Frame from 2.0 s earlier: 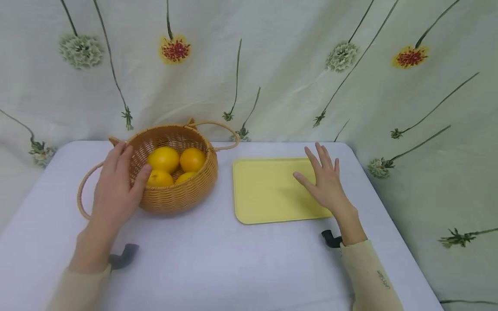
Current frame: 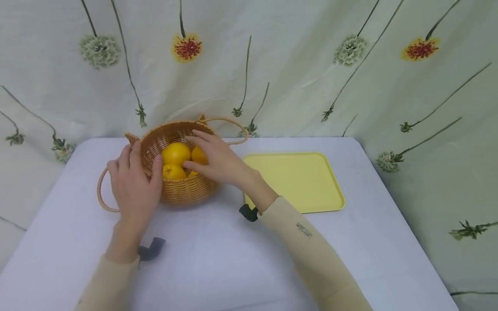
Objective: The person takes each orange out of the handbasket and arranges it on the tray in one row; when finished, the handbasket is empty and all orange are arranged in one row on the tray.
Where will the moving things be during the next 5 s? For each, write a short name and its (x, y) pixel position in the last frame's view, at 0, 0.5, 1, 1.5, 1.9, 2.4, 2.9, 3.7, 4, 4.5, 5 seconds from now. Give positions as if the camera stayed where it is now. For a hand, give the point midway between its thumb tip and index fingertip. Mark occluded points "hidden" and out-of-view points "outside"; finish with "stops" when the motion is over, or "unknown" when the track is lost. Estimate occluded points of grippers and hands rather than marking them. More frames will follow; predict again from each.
yellow orange: (174, 174) (174, 174) (174, 174) (166, 175) (165, 172) (170, 158) (185, 150) (250, 137) (259, 142) (259, 157) (251, 158)
right hand: (175, 151) (158, 155) (159, 169) (157, 174) (157, 174) (162, 157) (174, 146) (241, 134) (249, 136) (247, 151) (244, 157)

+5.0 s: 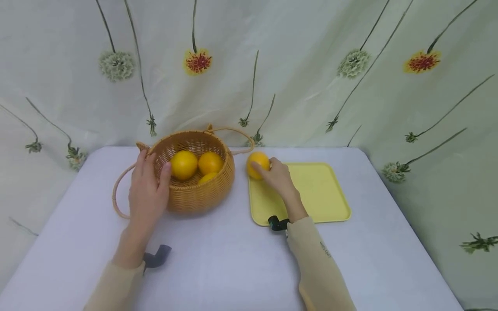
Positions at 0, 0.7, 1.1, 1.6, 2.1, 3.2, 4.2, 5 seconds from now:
yellow orange: (258, 165) (281, 163) stops
right hand: (250, 165) (261, 147) (258, 143) (256, 141) (248, 144) (198, 138) (168, 156) (164, 169)

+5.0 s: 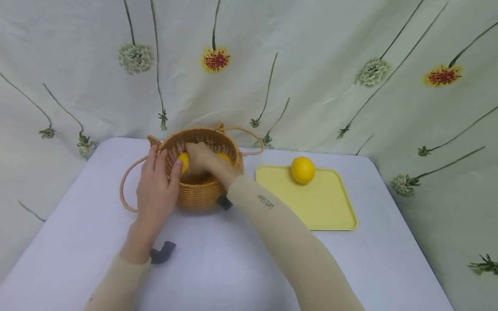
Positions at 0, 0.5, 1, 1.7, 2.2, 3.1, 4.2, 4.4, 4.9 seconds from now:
yellow orange: (185, 163) (193, 143) (216, 135) (276, 144) (274, 163) (270, 169) (275, 171) stops
right hand: (174, 164) (184, 144) (203, 134) (261, 144) (260, 162) (258, 161) (207, 132) (197, 142) (202, 157)

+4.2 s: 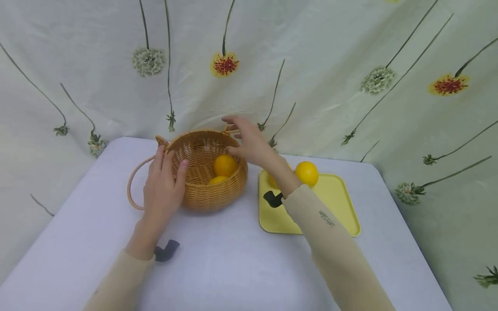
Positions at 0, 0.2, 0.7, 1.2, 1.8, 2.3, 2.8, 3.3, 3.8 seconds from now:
darker orange: (226, 166) (226, 166) (226, 166) (220, 168) (205, 164) (198, 156) (208, 152) (227, 158) (251, 164)
right hand: (214, 134) (204, 144) (208, 158) (206, 164) (194, 163) (187, 156) (197, 150) (214, 154) (237, 161)

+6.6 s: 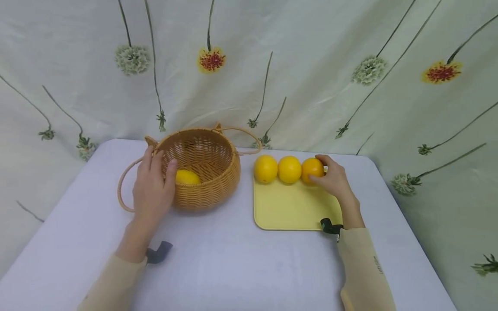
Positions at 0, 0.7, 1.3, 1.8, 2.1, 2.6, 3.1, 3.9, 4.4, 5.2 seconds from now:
right hand: (302, 166) (304, 163) (308, 156) (305, 154) (294, 151) (243, 137) (210, 138) (181, 158) (172, 173) (175, 175)

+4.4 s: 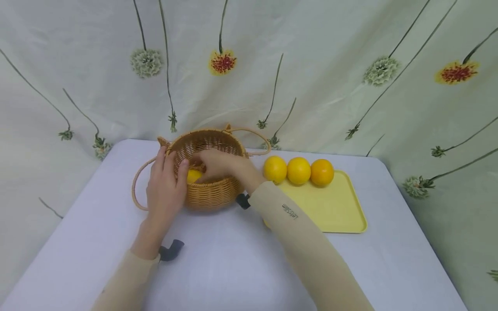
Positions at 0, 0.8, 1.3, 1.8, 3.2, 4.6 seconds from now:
yellow orange: (195, 177) (195, 179) (195, 179) (196, 171) (232, 163) (308, 159)
right hand: (183, 172) (186, 175) (183, 174) (184, 171) (219, 164) (294, 161)

